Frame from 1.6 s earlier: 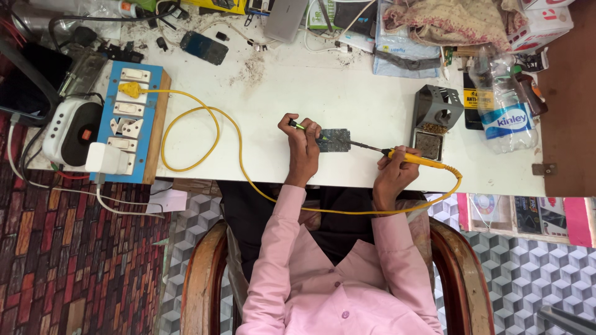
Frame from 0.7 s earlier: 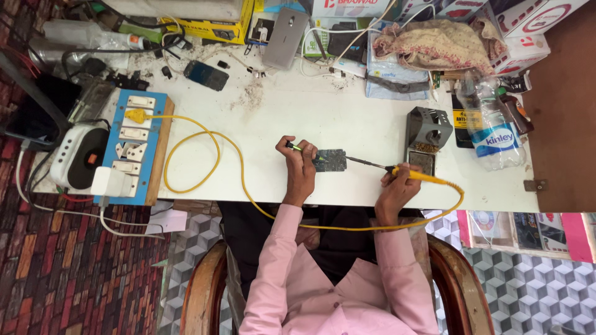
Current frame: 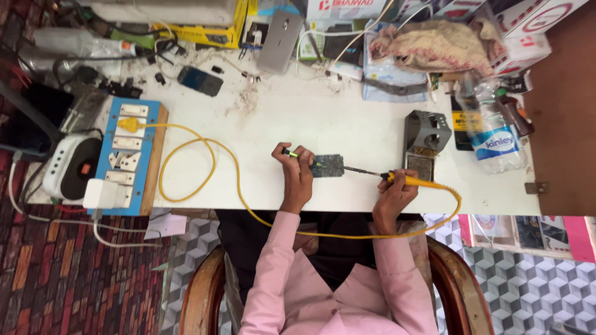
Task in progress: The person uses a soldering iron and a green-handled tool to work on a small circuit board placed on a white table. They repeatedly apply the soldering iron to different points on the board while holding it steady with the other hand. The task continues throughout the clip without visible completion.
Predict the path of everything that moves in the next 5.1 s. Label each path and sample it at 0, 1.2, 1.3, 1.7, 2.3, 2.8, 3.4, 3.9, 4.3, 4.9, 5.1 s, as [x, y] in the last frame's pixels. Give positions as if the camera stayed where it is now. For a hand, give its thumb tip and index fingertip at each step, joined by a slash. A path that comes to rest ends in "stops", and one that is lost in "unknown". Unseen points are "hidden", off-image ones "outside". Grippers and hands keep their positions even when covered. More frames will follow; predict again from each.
left hand: [305, 150]/[295, 146] [303, 150]/[293, 147] [303, 150]/[293, 148] [303, 150]/[293, 148] [303, 151]/[293, 147] [304, 150]/[293, 147] [304, 149]/[294, 147] [304, 150]/[293, 147] [303, 149]/[292, 147] [289, 149]/[282, 143] [297, 151]/[289, 144]

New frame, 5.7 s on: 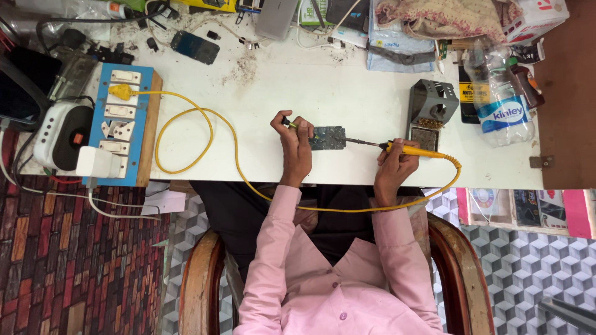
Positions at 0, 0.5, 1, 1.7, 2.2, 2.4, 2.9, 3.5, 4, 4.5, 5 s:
green-handled screwdriver: [297, 128] [297, 128] [295, 126] [305, 117] [297, 124] stops
left hand: [303, 119]/[295, 114] [305, 120]/[296, 115] [301, 119]/[291, 113] [308, 107]/[296, 103] [300, 115]/[287, 111] [303, 119]/[293, 112] stops

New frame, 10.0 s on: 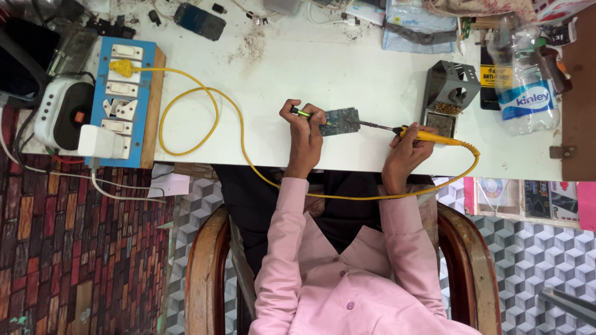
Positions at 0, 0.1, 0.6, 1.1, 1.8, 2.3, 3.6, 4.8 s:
yellow soldering iron: [413, 133] [414, 133] [425, 141] [442, 152] [420, 145] [407, 150] [406, 156] [423, 143]
right hand: [416, 124]/[410, 130] [418, 123]/[413, 129] [428, 136]/[432, 136] [433, 150]/[455, 150] [425, 136]/[421, 144] [408, 141]/[408, 148] [406, 147]/[410, 153] [430, 133]/[423, 141]

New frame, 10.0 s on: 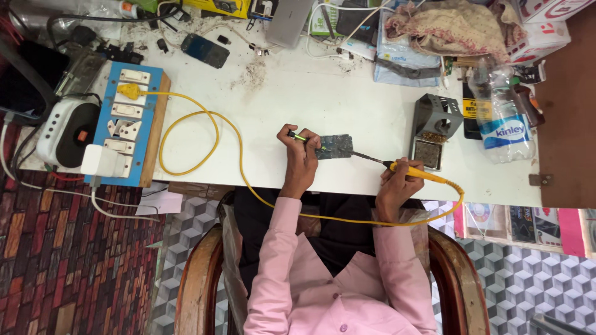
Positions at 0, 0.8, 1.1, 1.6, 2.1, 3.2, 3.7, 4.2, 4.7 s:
yellow soldering iron: [400, 167] [411, 165] [422, 162] [411, 157] [403, 163] stops
right hand: [404, 158]/[400, 166] [422, 161]/[411, 159] [422, 162]/[423, 155] [417, 149]/[407, 153] [407, 151]/[403, 160] [403, 150]/[399, 159] [407, 151]/[403, 157] [408, 149]/[403, 159] [410, 151]/[405, 163]

